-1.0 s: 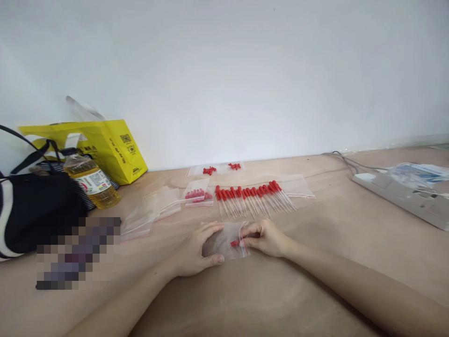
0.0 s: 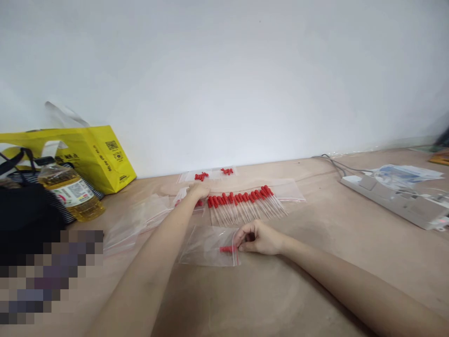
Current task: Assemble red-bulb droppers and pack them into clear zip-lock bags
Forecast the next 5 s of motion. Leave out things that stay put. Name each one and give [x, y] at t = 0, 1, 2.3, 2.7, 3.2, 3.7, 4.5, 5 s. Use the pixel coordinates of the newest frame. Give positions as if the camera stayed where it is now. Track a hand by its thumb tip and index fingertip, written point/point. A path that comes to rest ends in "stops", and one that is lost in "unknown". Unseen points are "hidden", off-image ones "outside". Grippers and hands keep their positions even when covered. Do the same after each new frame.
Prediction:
clear zip-lock bag: [210, 246] [217, 247] [224, 250] stops
red-bulb dropper: hidden [251, 217] [236, 250] [224, 255] stops
red-bulb dropper: hidden hidden hidden hidden hidden [238, 202] [259, 226] [242, 251]
left hand: [209, 188]/[205, 185] [216, 241]/[222, 220] [213, 266]/[220, 242] [214, 267]/[223, 243] [213, 268]/[222, 246] [213, 269]/[222, 247] [216, 266]/[222, 245] [217, 267]/[223, 244]
right hand: [240, 252]/[234, 249] [254, 198]/[254, 194] [248, 248]/[249, 241] [240, 251]/[246, 243] [244, 202]/[243, 204] [231, 190]/[236, 193] [263, 207]/[266, 214] [257, 249]/[256, 243]

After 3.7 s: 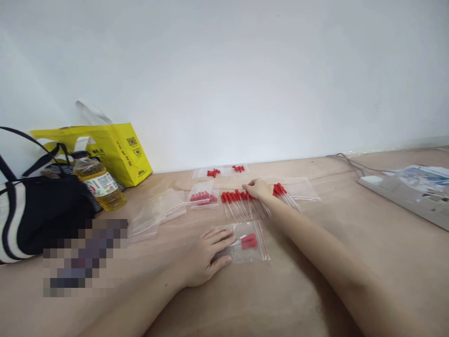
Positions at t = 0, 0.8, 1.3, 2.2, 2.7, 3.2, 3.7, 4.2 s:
red-bulb dropper: [250, 198] [273, 221] [258, 244] [240, 249] stops
red-bulb dropper: hidden hidden hidden hidden [249, 203] [247, 198] [278, 213] [257, 224]
right hand: [244, 185]/[248, 189] [277, 203]/[280, 210] [273, 242]/[271, 237] [257, 244]/[265, 239] [245, 195]/[245, 191] [240, 189]/[241, 184] [282, 204]/[281, 197] [268, 212]/[268, 211]

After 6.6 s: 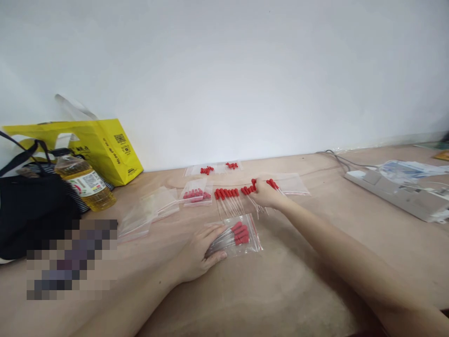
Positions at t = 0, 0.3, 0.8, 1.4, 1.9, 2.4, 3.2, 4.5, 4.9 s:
red-bulb dropper: [256, 196] [272, 208] [264, 220] [250, 237] [248, 240] [239, 245] [230, 243] stops
left hand: [225, 254]/[227, 228] [225, 252]/[227, 227] [222, 253]/[226, 227] [222, 254]/[228, 227] [223, 254]/[226, 226] [224, 254]/[227, 227] [224, 253]/[228, 226] [224, 254]/[233, 231] [222, 254]/[232, 236]
right hand: [251, 196]/[252, 190] [272, 204]/[275, 189] [264, 218]/[267, 210] [257, 240]/[253, 233] [261, 238]/[255, 235] [253, 243]/[252, 242] [252, 233]/[250, 234] [248, 240]/[241, 236] [254, 222]/[251, 221]

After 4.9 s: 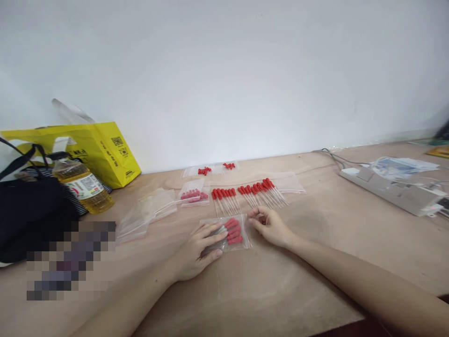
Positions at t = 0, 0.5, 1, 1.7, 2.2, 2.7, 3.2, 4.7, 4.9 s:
clear zip-lock bag: [225, 234] [223, 240] [219, 239] [221, 241] [218, 222] [221, 217] [217, 215] [214, 212] [212, 214]
bunch of red-bulb droppers: [227, 199] [226, 198] [229, 197] [235, 195] [240, 195] stops
red-bulb dropper: [217, 202] [217, 202] [222, 200] [228, 198] stops
left hand: [219, 253]/[228, 235] [209, 248]/[218, 244] [204, 239]/[210, 239] [202, 232]/[202, 230] [207, 200]/[210, 201] [211, 222]/[216, 217] [214, 238]/[222, 228] [224, 227]/[225, 225] [223, 229]/[226, 228]
right hand: [250, 221]/[247, 220] [215, 209]/[213, 203] [223, 200]/[220, 198] [231, 200]/[230, 193] [232, 200]/[236, 188] [240, 198]/[245, 188] [240, 231]/[230, 225] [234, 221]/[236, 224] [230, 224]/[234, 227]

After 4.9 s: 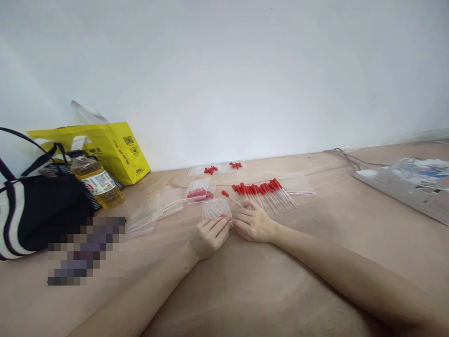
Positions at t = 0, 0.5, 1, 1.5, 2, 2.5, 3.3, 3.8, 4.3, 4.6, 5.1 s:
clear zip-lock bag: [217, 213] [218, 213] [223, 209] [217, 219] [198, 187] stops
clear zip-lock bag: [295, 184] [295, 184] [295, 184] [295, 184] [295, 184] [294, 184] [237, 215] [227, 232] [225, 229] [226, 228] [221, 231]
left hand: [228, 228]/[231, 228] [221, 226]/[226, 225] [210, 223]/[207, 225] [209, 223]/[216, 217] [193, 191]/[194, 180] unknown
right hand: [235, 224]/[239, 227] [240, 220]/[240, 224] [245, 217]/[243, 221] [240, 222]/[238, 222] [241, 215]/[238, 215] [278, 184]/[279, 183] [243, 219]/[244, 207] [251, 251]/[246, 239] [246, 236]/[247, 236] [248, 239]/[246, 237] [245, 236]/[242, 238]

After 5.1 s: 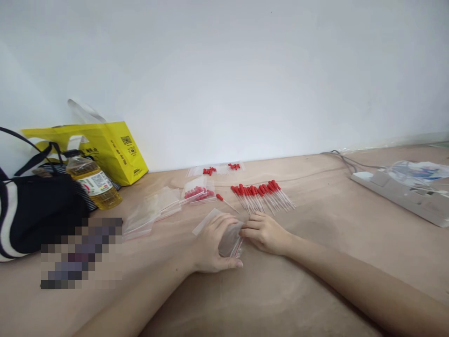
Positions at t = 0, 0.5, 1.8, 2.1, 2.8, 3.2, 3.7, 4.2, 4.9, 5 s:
clear zip-lock bag: [220, 233] [217, 235] [217, 234] [219, 232] [221, 232] [223, 233] [234, 235] stops
red-bulb dropper: [227, 204] [227, 204] [225, 202] [235, 203] [267, 204] [245, 224] [239, 234] [236, 241] stops
red-bulb dropper: hidden hidden hidden hidden hidden hidden hidden hidden [261, 193] [270, 197]
left hand: [241, 267]/[239, 227] [237, 256]/[236, 215] [231, 250]/[228, 219] [233, 249]/[230, 219] [239, 246]/[235, 217] [238, 247]/[234, 217] [229, 250]/[229, 220] [230, 255]/[234, 231] stops
right hand: [243, 237]/[241, 239] [241, 225]/[243, 230] [216, 198]/[218, 194] unknown

